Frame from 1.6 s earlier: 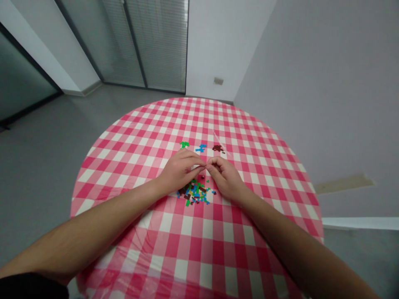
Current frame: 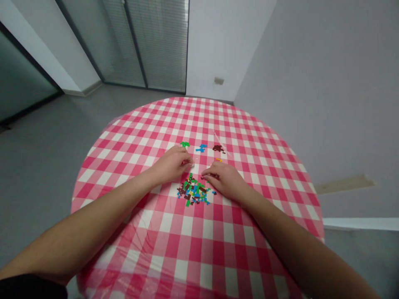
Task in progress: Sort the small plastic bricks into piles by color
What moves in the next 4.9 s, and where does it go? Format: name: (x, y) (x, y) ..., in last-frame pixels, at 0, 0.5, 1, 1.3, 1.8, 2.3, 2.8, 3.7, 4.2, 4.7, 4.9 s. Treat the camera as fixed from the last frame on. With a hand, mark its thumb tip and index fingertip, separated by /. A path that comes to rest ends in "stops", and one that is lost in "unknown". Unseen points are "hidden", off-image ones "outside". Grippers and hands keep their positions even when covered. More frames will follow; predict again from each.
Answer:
left hand: (191, 163)/(191, 167) (190, 165)/(190, 170) (189, 165)/(190, 170) (189, 164)/(190, 169) (205, 170)/(202, 170) (204, 170)/(201, 169) (200, 166)/(199, 168) (204, 174)/(205, 176) (205, 174)/(207, 175) (199, 165)/(199, 169) (198, 164)/(198, 168)
right hand: (205, 175)/(201, 176) (206, 174)/(202, 177) (207, 173)/(204, 176) (208, 173)/(205, 176) (206, 169)/(202, 170) (205, 172)/(202, 170) (204, 173)/(202, 173) (214, 167)/(209, 167) (214, 167)/(210, 166) (213, 170)/(208, 170) (211, 179)/(206, 181)

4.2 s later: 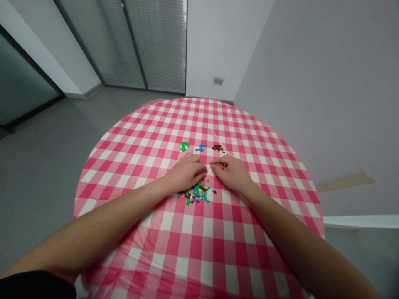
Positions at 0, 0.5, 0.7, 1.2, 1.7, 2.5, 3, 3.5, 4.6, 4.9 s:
small green brick: hidden hidden hidden hidden (208, 167) (207, 168) (206, 168) (206, 167) (179, 148) (181, 149)
left hand: (205, 173)/(207, 174) (199, 164)/(199, 168) (197, 164)/(198, 168) (199, 164)/(200, 166) (204, 167)/(205, 168) (205, 168)/(205, 170) (206, 167)/(205, 171) (205, 168)/(206, 166) (177, 147)/(178, 149) (179, 150)/(180, 152)
right hand: (214, 166)/(210, 165) (212, 169)/(208, 170) (211, 178)/(206, 180) (210, 175)/(206, 177) (207, 170)/(213, 166) (210, 169)/(206, 169) (208, 170)/(204, 171) (208, 168)/(205, 170) (210, 167)/(207, 169) (206, 179)/(201, 181)

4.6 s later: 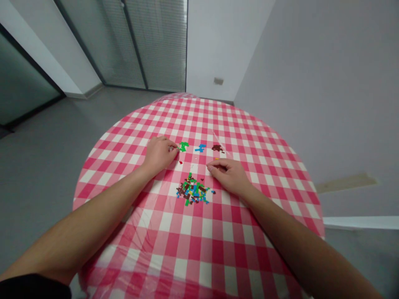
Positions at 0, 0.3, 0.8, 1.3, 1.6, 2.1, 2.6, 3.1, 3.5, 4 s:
small green brick: hidden hidden (206, 187) (208, 180) (208, 172) (206, 171) stops
left hand: (177, 147)/(177, 149) (178, 150)/(179, 152) (180, 151)/(181, 154) (182, 148)/(183, 151) (194, 160)/(196, 161) (205, 171)/(207, 172) stops
right hand: (210, 167)/(206, 169) (205, 179)/(201, 181) (211, 188)/(206, 191) (212, 182)/(209, 185) (209, 172)/(211, 171) (207, 171)/(214, 169) (206, 170)/(204, 171) stops

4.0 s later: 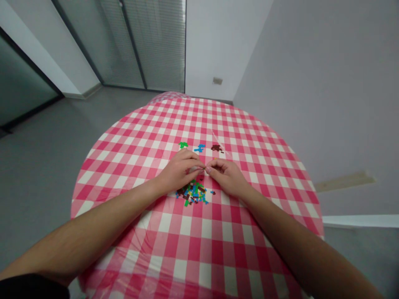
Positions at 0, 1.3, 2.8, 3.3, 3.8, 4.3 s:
small green brick: (204, 169) (179, 147) hidden hidden hidden hidden
tiny dark red brick: hidden (202, 179) (224, 155) (223, 153) (221, 150) hidden
left hand: (202, 169)/(205, 169) (177, 147)/(177, 146) (176, 146)/(177, 148) (178, 147)/(179, 150) stops
right hand: (206, 168)/(204, 172) (204, 179)/(202, 183) (227, 156)/(225, 155) (226, 154)/(222, 153) (212, 193)/(213, 192) (215, 191)/(214, 194)

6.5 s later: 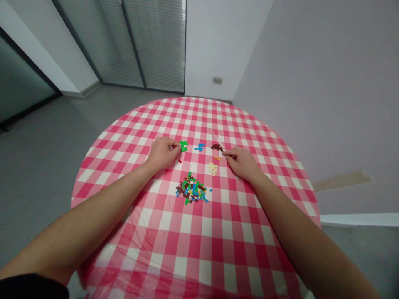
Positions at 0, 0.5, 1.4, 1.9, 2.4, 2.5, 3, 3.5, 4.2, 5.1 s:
small blue brick: (211, 189) (211, 189) (207, 170) (205, 170) (204, 169) (204, 169) (204, 166) (195, 156) (188, 156) (195, 154)
left hand: (179, 148)/(180, 153) (179, 148)/(180, 153) (196, 165)/(199, 167) (203, 171)/(205, 171) (203, 169)/(205, 170) (203, 168)/(204, 169) (204, 167)/(204, 168) (195, 157)/(195, 158) (184, 158)/(188, 156) (189, 162)/(194, 162)
right hand: (227, 155)/(221, 154) (226, 155)/(221, 153) (211, 173)/(206, 174) (208, 171)/(206, 171) (205, 171)/(207, 170) (206, 170)/(208, 170) (210, 168)/(207, 169) (214, 165)/(209, 164) stops

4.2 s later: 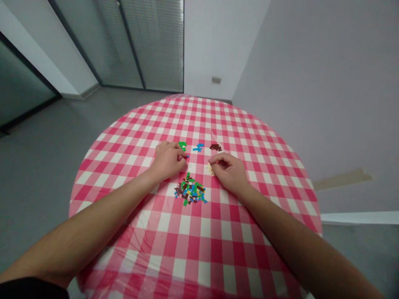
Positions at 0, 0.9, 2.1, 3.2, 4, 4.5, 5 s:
small blue brick: (187, 156) (194, 155) (200, 153) hidden hidden hidden hidden
small blue brick: hidden hidden hidden (204, 189) (205, 172) (204, 167) (203, 168)
left hand: (183, 158)/(187, 157) (188, 163)/(193, 163) (190, 165)/(201, 162) (189, 165)/(195, 170) (193, 166)/(198, 168) (203, 168)/(202, 170) (202, 168)/(203, 171)
right hand: (215, 164)/(210, 163) (215, 164)/(210, 163) (215, 164)/(210, 163) (209, 190)/(202, 193) (208, 174)/(203, 175) (205, 169)/(202, 168) (203, 170)/(203, 169)

